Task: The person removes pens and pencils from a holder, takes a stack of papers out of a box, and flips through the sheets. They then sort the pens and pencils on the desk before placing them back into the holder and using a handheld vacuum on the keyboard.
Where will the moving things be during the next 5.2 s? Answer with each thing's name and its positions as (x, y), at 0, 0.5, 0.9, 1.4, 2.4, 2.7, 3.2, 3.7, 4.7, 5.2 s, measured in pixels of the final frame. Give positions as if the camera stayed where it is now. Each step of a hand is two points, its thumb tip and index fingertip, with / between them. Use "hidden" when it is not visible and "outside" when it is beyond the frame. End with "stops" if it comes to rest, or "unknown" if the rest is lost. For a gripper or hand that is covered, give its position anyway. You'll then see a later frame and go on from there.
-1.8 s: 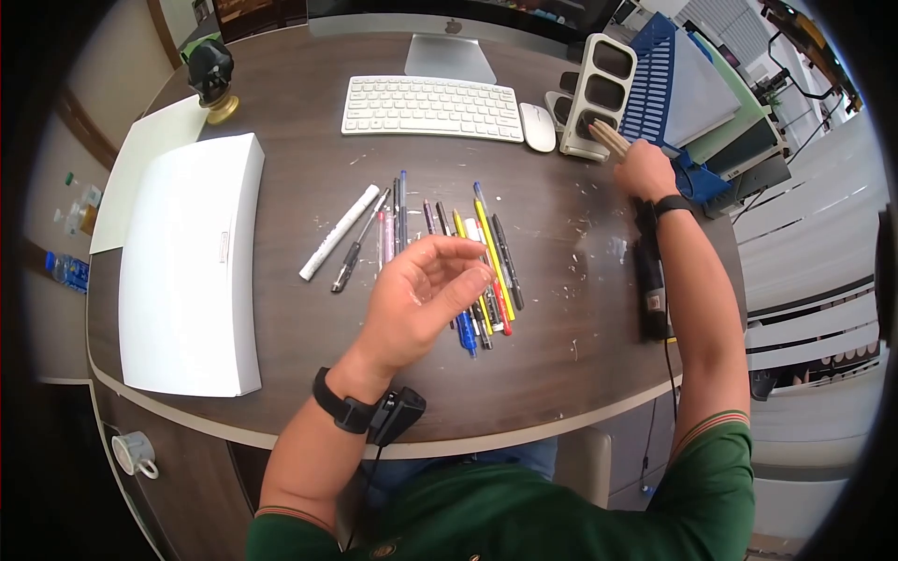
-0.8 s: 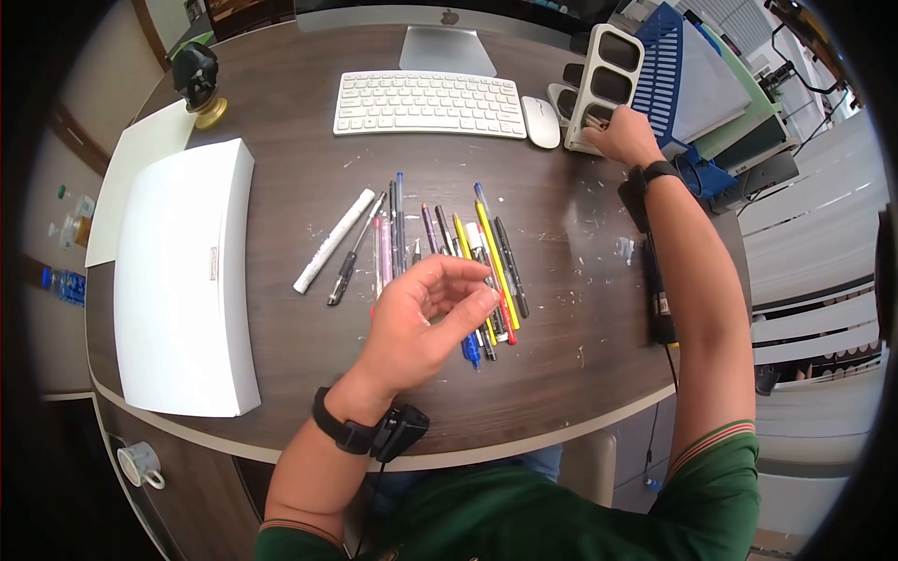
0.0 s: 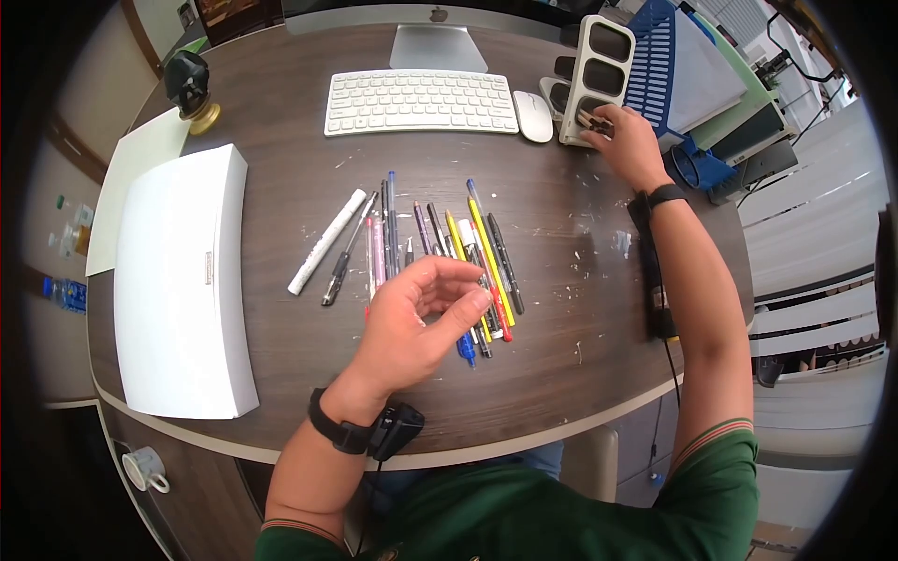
black pen: (507, 264) (507, 264) (507, 264) (507, 264) (507, 264) (485, 268) (495, 269) stops
clear pen with blue cap: (393, 216) (393, 216) (393, 216) (393, 216) (393, 216) (393, 216) (412, 205) (426, 211) (448, 248) (466, 265)
clear pen with blue cap: (483, 217) (483, 217) (483, 217) (483, 217) (483, 217) (483, 217) (483, 217) (478, 243) stops
left hand: (481, 299)/(479, 277) (486, 301)/(480, 278) (486, 304)/(483, 280) (487, 306)/(482, 281) (407, 253)/(395, 233) (435, 281)/(420, 247) (466, 359)/(471, 281) (466, 359)/(474, 274) (408, 268)/(399, 261) (417, 273)/(406, 256)
right hand: (589, 135)/(600, 114) (582, 131)/(587, 113) (603, 138)/(608, 117) (608, 137)/(610, 122) (509, 270)/(528, 240) (466, 281)/(497, 251) (485, 280)/(500, 248) (490, 291)/(498, 248) (485, 284)/(497, 252) (495, 280)/(503, 248)

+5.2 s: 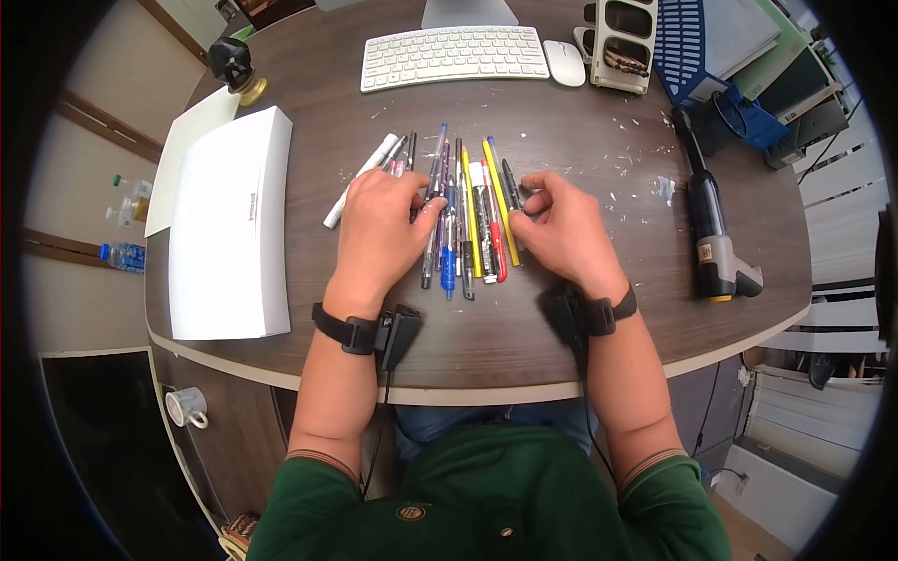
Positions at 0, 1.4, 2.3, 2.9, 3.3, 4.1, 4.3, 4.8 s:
black pen: (515, 196) (472, 220) (391, 209) (405, 203) (431, 217) (388, 175) (397, 180) hidden
clear pen with blue cap: (501, 180) (448, 190) (370, 184) (384, 186) (413, 194) (384, 163) (391, 164) (419, 177)
clear pen with red grip: (494, 229) hidden (497, 207) (499, 204) (453, 192) (397, 155) (403, 162) hidden
clear pen with black grip: (467, 252) (467, 252) (467, 252) (467, 252) (465, 252) (462, 252) (467, 249) (475, 232)
left hand: (437, 203)/(426, 187) (486, 214)/(489, 180) (384, 159)/(399, 157) (390, 160)/(415, 161) (418, 163)/(457, 159) (424, 179)/(419, 174) (429, 189)/(417, 176) (432, 210)/(411, 201)
right hand: (519, 214)/(530, 184) (478, 251)/(474, 235) (515, 263)/(523, 238) (518, 246)/(537, 248) (474, 253)/(490, 250) (472, 256)/(498, 243) (474, 260)/(501, 246) (483, 256)/(505, 246)

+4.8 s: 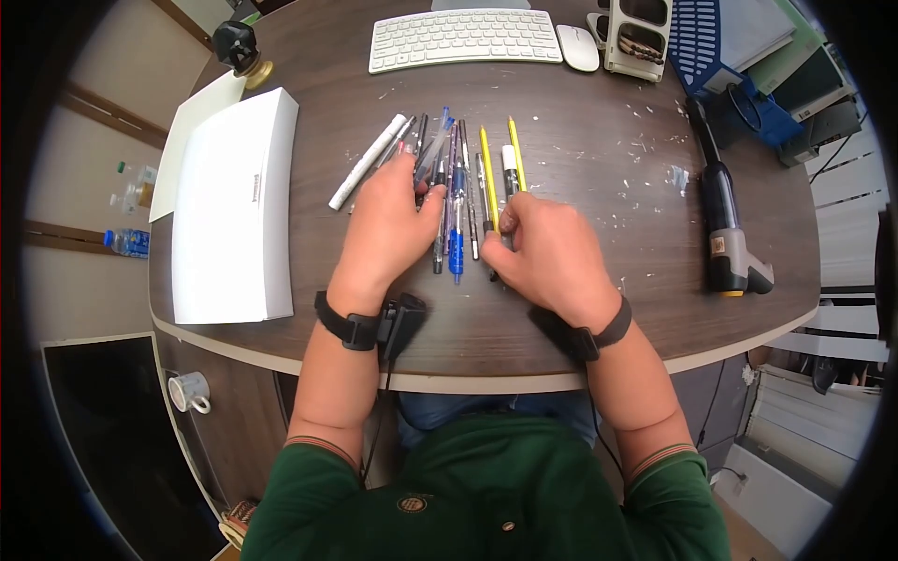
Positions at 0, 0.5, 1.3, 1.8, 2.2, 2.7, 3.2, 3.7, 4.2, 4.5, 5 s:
clear pen with blue cap: (442, 140) (442, 140) (438, 164) (435, 179) (435, 170) (436, 158) (437, 145) stops
clear pen with blue cap: (428, 157) (432, 158) (435, 155) (402, 140) (418, 149) (415, 151) (420, 154) (450, 160) (411, 147) (440, 169) (458, 180)
clear pen with black grip: (485, 213) (485, 210) (486, 208) (492, 210) (495, 195) (483, 180) (476, 179) (470, 177) hidden hidden hidden
left hand: (440, 191)/(419, 182) (446, 196)/(418, 188) (434, 200)/(414, 182) (416, 175)/(398, 166) (419, 184)/(403, 161) (410, 182)/(400, 175) (416, 183)/(406, 173) (495, 187)/(477, 187) (440, 168)/(431, 176) (447, 206)/(426, 193) (449, 219)/(433, 201)
right hand: (493, 240)/(516, 230) (494, 248)/(515, 242) (492, 253)/(519, 247) (499, 253)/(522, 251) (502, 238)/(519, 241) (501, 227)/(511, 228) unknown

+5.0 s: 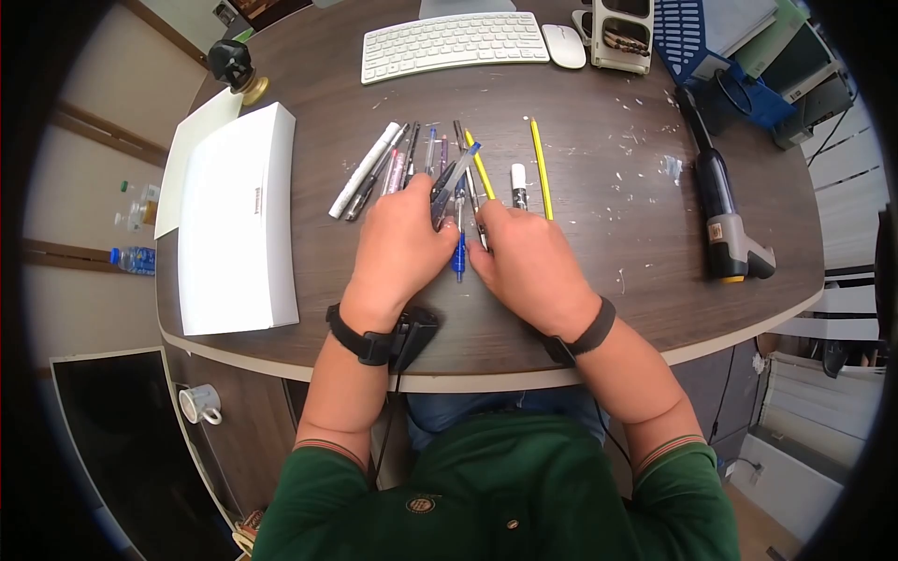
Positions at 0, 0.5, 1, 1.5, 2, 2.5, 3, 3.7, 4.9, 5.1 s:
clear pen with blue cap: (452, 182) (441, 167) (419, 159) (397, 160) (397, 158) (389, 161) hidden hidden hidden hidden
purple pencil: (443, 157) (449, 169) (455, 182) (436, 171) (426, 163) (413, 167) (425, 151) hidden hidden hidden
dark patterned pencil: (471, 189) (474, 176) (477, 185) (472, 197) (464, 189) (471, 172) (447, 169) hidden hidden hidden
yellow pencil: (481, 168) (481, 168) (481, 168) (481, 168) (481, 168) (481, 168) (481, 168) (486, 182) (409, 173) (377, 169)
left hand: (445, 221)/(429, 205) (451, 207)/(433, 193) (445, 192)/(461, 168) (423, 176)/(452, 159) (423, 171)/(438, 167) (418, 170)/(427, 162) (438, 162)/(461, 175) (408, 145)/(418, 151) (407, 149)/(421, 147) (370, 141)/(384, 137)
right hand: (482, 243)/(494, 230) (494, 234)/(504, 226) (485, 244)/(505, 239) (495, 245)/(510, 248) (492, 250)/(509, 251) (499, 236)/(513, 239) (479, 248)/(489, 248) (508, 227)/(527, 224) (525, 188)/(543, 193) (551, 190)/(571, 194)

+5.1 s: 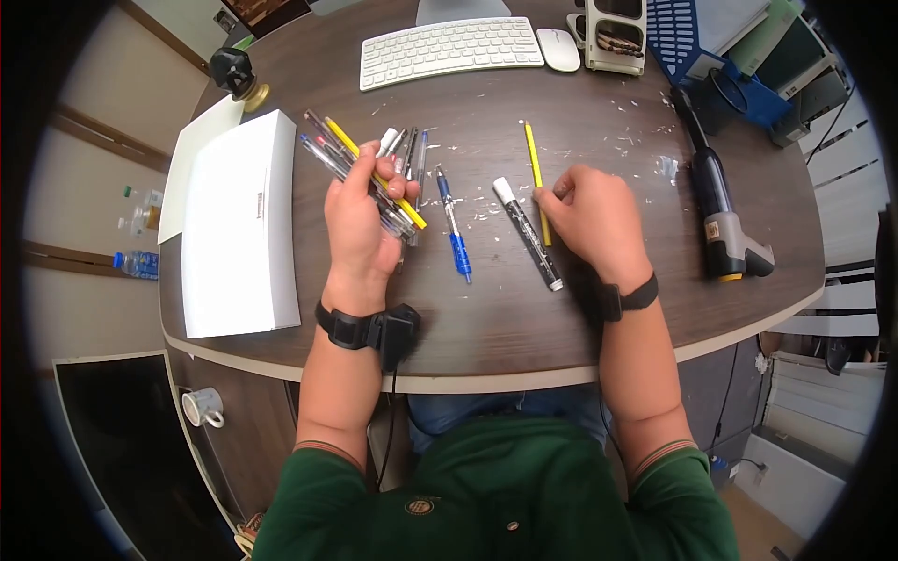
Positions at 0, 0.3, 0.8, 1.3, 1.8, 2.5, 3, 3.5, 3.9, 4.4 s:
clear pen with blue cap: (421, 168) (421, 168) (421, 168) (421, 168) (421, 168) (421, 168) (443, 195) (458, 194) (459, 180) (460, 176)
yellow pencil: (376, 174) (389, 175) (443, 194) (341, 160) hidden hidden hidden hidden hidden hidden
yellow pencil: (537, 182) (539, 190) (483, 210) (357, 185) (365, 202) (402, 204) (401, 193) (409, 199) (417, 210) (420, 194)
black marker with white cap: (529, 234) (529, 234) (529, 234) (528, 236) (463, 236) (473, 210) (477, 192) (480, 175) stops
pen with blue rubber grip: (453, 224) (453, 224) (453, 224) (453, 224) (447, 229) (458, 204) (485, 172) stops
black and silver pen: hidden hidden hidden (409, 226) (409, 226) (409, 226) (409, 226) (433, 229) stops
left hand: (368, 146)/(381, 143) (384, 149)/(396, 148) (443, 166)/(463, 164) (358, 148)/(362, 147) (401, 200)/(378, 192) (424, 208)/(412, 199) (418, 206)/(405, 196) (426, 214)/(403, 208) (422, 218)/(398, 219) (428, 213)/(412, 220)
right hand: (547, 192)/(566, 196) (545, 203)/(564, 215) (494, 226)/(506, 231) (521, 230)/(552, 232) (453, 256)/(474, 207) (457, 252)/(458, 206) (452, 267)/(443, 227) (453, 264)/(452, 230) (458, 262)/(454, 237) (461, 260)/(454, 241)

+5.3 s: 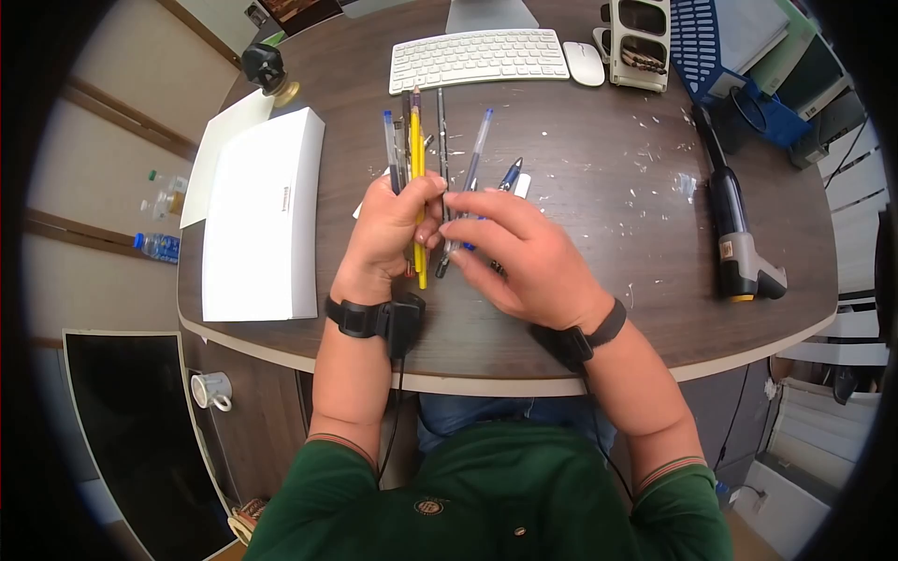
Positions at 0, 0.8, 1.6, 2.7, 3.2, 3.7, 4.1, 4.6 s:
clear pen with blue cap: (474, 165) (465, 150) (407, 157) (422, 150) hidden hidden hidden hidden
yellow pencil: (414, 182) (436, 188) (406, 188) (412, 170) hidden hidden hidden hidden
yellow pencil: (421, 194) (444, 203) (423, 195) (423, 178) (409, 150) (439, 169) (452, 174) (456, 174)
black marker with white cap: (522, 187) (522, 187) (522, 187) (522, 187) (506, 232) (508, 218) (499, 218) (501, 210)
pen with blue rubber grip: (508, 180) (508, 180) (508, 180) (508, 180) (508, 180) (485, 204) stops
black and silver pen: (455, 230) (455, 230) (455, 230) (455, 230) (455, 230) (455, 230) (470, 233) (474, 233)
pink pen: (414, 220) (414, 220) (414, 220) (414, 220) (414, 220) (438, 228) (457, 225) (462, 225)
clear pen with red cap: (414, 259) (414, 259) (414, 259) (414, 259) (414, 259) (420, 252) (442, 251) (450, 252)
left hand: (436, 177)/(438, 183) (461, 179)/(465, 190) (401, 147)/(420, 152) (427, 156)/(442, 154) (427, 183)/(412, 185) (448, 210)/(421, 199) (451, 210)/(432, 212) (453, 209)/(434, 207)
right hand: (465, 256)/(456, 232) (471, 263)/(452, 243) (458, 261)/(474, 232) (466, 244)/(498, 223) (498, 239)/(526, 212) (504, 225)/(520, 202) (488, 238)/(509, 202) (498, 241)/(505, 196)

